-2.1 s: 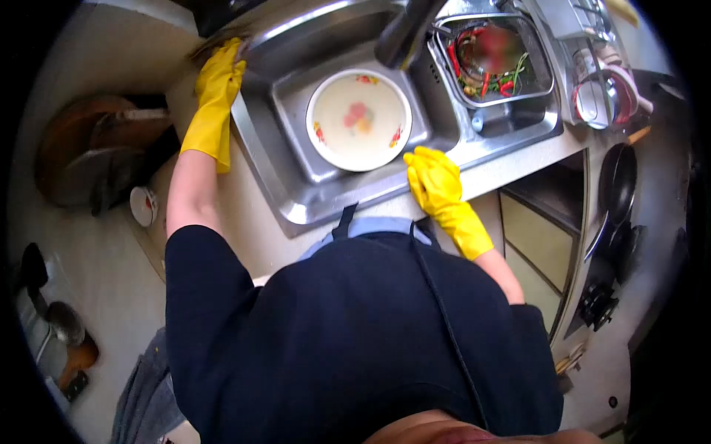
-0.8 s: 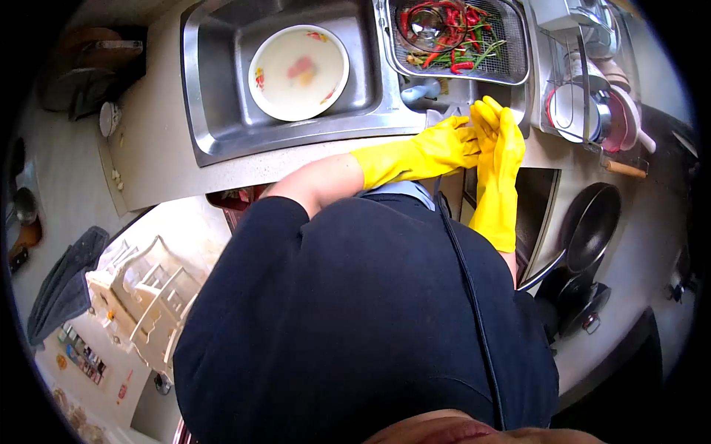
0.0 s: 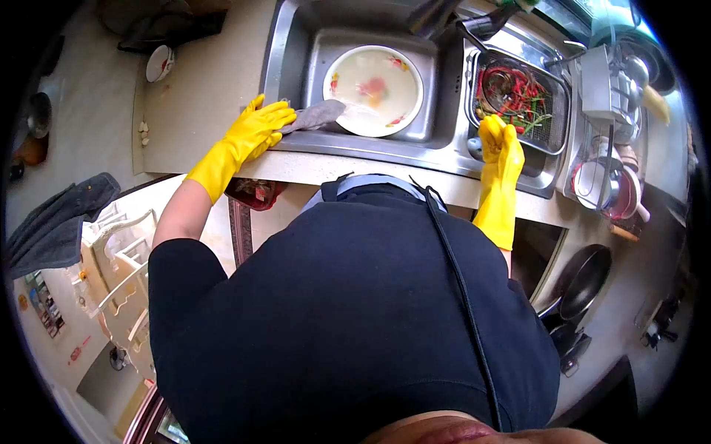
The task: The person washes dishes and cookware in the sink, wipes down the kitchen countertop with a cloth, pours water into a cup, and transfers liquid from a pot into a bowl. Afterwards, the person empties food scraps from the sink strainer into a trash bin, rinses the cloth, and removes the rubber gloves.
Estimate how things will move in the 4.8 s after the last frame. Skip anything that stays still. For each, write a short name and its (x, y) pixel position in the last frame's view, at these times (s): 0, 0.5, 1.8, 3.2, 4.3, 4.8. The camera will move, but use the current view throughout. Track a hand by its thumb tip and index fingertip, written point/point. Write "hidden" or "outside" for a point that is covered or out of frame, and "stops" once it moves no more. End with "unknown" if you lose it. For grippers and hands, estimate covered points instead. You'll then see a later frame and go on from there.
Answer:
grey cloth: (311, 115) (312, 30) hidden (380, 88) (397, 111) (397, 111)
white floral enamel basin: (373, 91) (373, 91) (373, 91) (367, 78) stops
left hand: (281, 133)/(294, 115) (291, 16)/outside (358, 67)/(369, 73) (331, 82)/(329, 84) (308, 75)/(305, 66) (386, 94)/(389, 100)
right hand: (513, 127)/(493, 118) (420, 114)/(408, 113) (362, 65)/(376, 62) (365, 108)/(362, 106) (475, 75)/(479, 80) (517, 99)/(511, 108)

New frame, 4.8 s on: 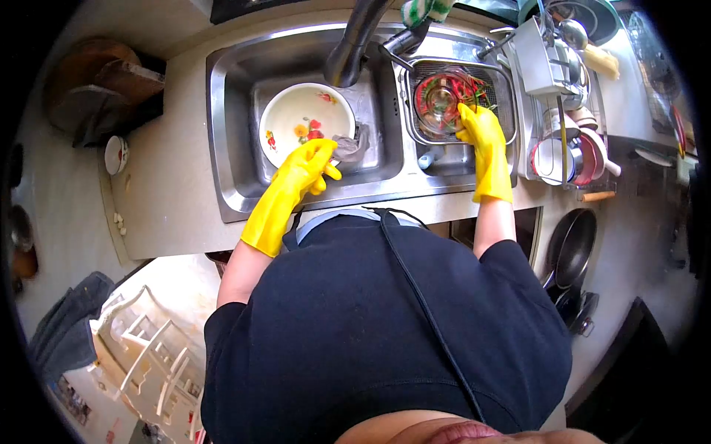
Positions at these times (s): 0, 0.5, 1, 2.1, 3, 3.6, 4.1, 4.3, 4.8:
clear glass bowl: (441, 103) (348, 140) (332, 108) (281, 143) (428, 253) (456, 403) (472, 412) (477, 418) (484, 419)
left hand: (330, 146)/(336, 149) (333, 146)/(311, 116) (326, 123)/(323, 107) (269, 147)/(277, 120) (407, 254)/(422, 238) (450, 398)/(449, 394) (469, 407)/(469, 404) (474, 415)/(474, 411) (480, 418)/(481, 414)
right hand: (461, 106)/(458, 115) (382, 129)/(379, 144) (392, 67)/(395, 73) (412, 108)/(418, 102) (393, 335)/(400, 328) (418, 405)/(418, 398) (438, 431)/(440, 424) (445, 437)/(448, 432) outside

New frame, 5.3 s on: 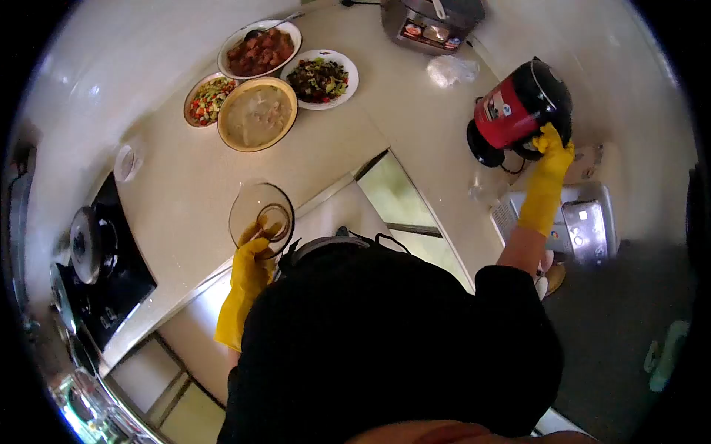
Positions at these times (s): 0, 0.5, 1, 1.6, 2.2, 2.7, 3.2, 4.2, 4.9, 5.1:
clear glass bowl: (262, 220) (261, 189) (245, 191) (237, 199) (265, 162) (302, 149) (326, 140) (215, 322) (144, 379) (118, 385)
red and black electric kettle: (522, 108) (377, 129) (292, 171) (281, 178) (447, 87) (526, 108) (523, 108) hidden hidden hidden
left hand: (263, 242)/(262, 220) (254, 200)/(262, 192) (235, 195)/(242, 188) (228, 205)/(234, 194) (256, 177)/(264, 163) (292, 153)/(300, 150) (316, 142)/(323, 138) (207, 339)/(211, 319) (149, 392)/(145, 377) (122, 397)/(119, 382)
right hand: (545, 125)/(549, 127) (392, 133)/(394, 116) (242, 185)/(253, 168) (252, 193)/(260, 172) (497, 111)/(501, 108) (546, 115)/(549, 119) (543, 121)/(544, 124) (216, 303)/(219, 300) (112, 350)/(124, 351) (86, 342)/(95, 344)

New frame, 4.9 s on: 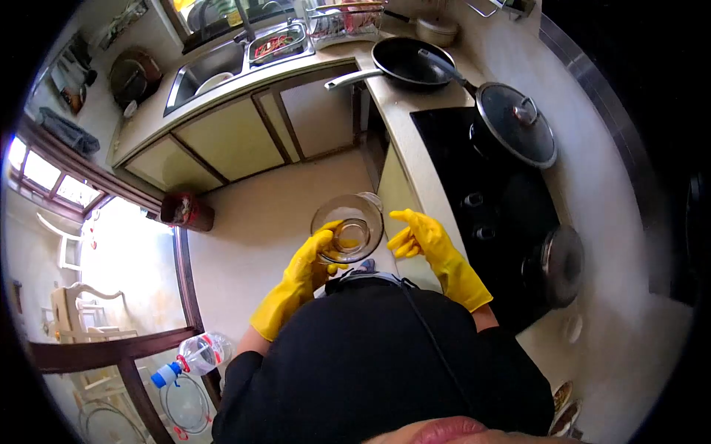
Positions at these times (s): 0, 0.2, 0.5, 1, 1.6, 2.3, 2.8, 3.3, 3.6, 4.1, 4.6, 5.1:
clear glass bowl: (347, 229) (341, 161) (352, 83) (393, 59) (407, 75) (405, 75) (405, 72) (405, 54) (408, 54) (405, 50) (408, 44) (389, 45)
dark wooden chopsticks: hidden hidden hidden hidden hidden hidden hidden hidden (387, 24) (420, 40) (401, 54) (405, 73)
left hand: (327, 231)/(342, 224) (325, 155)/(342, 154) (337, 79)/(352, 84) (376, 47)/(383, 51) (391, 52)/(396, 65) (391, 49)/(395, 64) (389, 46)/(393, 62) (395, 35)/(396, 39) (395, 32)/(398, 43) (394, 31)/(396, 36) (395, 35)/(405, 20) (379, 31)/(389, 38)
right hand: (412, 216)/(394, 218) (434, 161)/(416, 164) (465, 126)/(450, 131) outside outside outside outside outside (397, 19)/(391, 26) (413, 50)/(407, 53) (406, 61)/(397, 61) (398, 84)/(397, 90)

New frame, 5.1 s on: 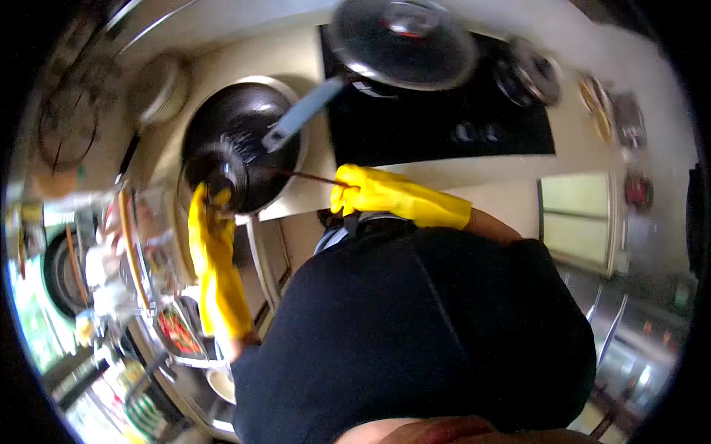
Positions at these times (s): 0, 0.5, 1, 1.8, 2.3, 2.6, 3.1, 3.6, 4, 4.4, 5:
clear glass bowl: (213, 183) (462, 186) (535, 147) (523, 113) (514, 101) stops
dark wooden chopsticks: (306, 176) (504, 171) (570, 146) (555, 113) (552, 138) (556, 146) (541, 124) (555, 110) (561, 103) (564, 109) (561, 110)
metal pot lid with black knob: (534, 70) (534, 70) (534, 70) (549, 69) (438, 131) (443, 122) (558, 138) stops
cream clay pot: (515, 81) (515, 81) (515, 81) (515, 81) (515, 81) (515, 81) (505, 75) (536, 83) (556, 92) (560, 96) (568, 96)
left hand: (199, 206)/(208, 187) (483, 184)/(476, 180) (534, 71)/(525, 54) (501, 48)/(492, 32) (396, 130)/(379, 124) (396, 122)/(381, 113) (470, 90)/(470, 99) (496, 90)/(493, 95) (521, 93)/(518, 99) (526, 95)/(524, 97) (536, 90)/(532, 98)
right hand: (338, 195)/(340, 196) (501, 191)/(491, 189) (554, 160)/(549, 159) (544, 125)/(538, 129) (542, 150)/(534, 150) (542, 165)/(531, 162) (557, 146)/(547, 139) (566, 141)/(563, 127) (568, 134)/(568, 120) stops

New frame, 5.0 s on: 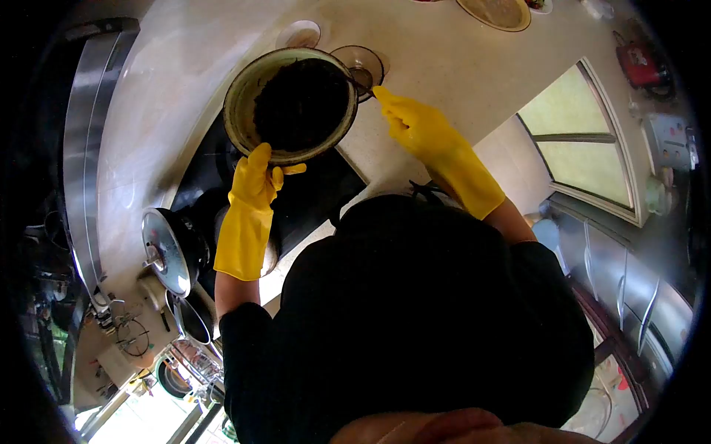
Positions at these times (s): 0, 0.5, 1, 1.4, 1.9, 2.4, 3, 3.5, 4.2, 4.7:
dark wooden chopsticks: (358, 83) (363, 83) (368, 83) (369, 83) (371, 83) (372, 82) (368, 84) (368, 84) (369, 87) (372, 89)
cream clay pot: (291, 105) (301, 99) (311, 99) (312, 98) (318, 94) (324, 91) (328, 90) (328, 86) (340, 78) (333, 77)
left hand: (262, 144)/(279, 146) (266, 142)/(281, 136) (272, 142)/(286, 135) (271, 142)/(285, 135) (271, 136)/(288, 133) (271, 134)/(288, 135) (267, 131)/(283, 138) (265, 127)/(280, 134) (267, 119)/(280, 119) (264, 116)/(271, 116)

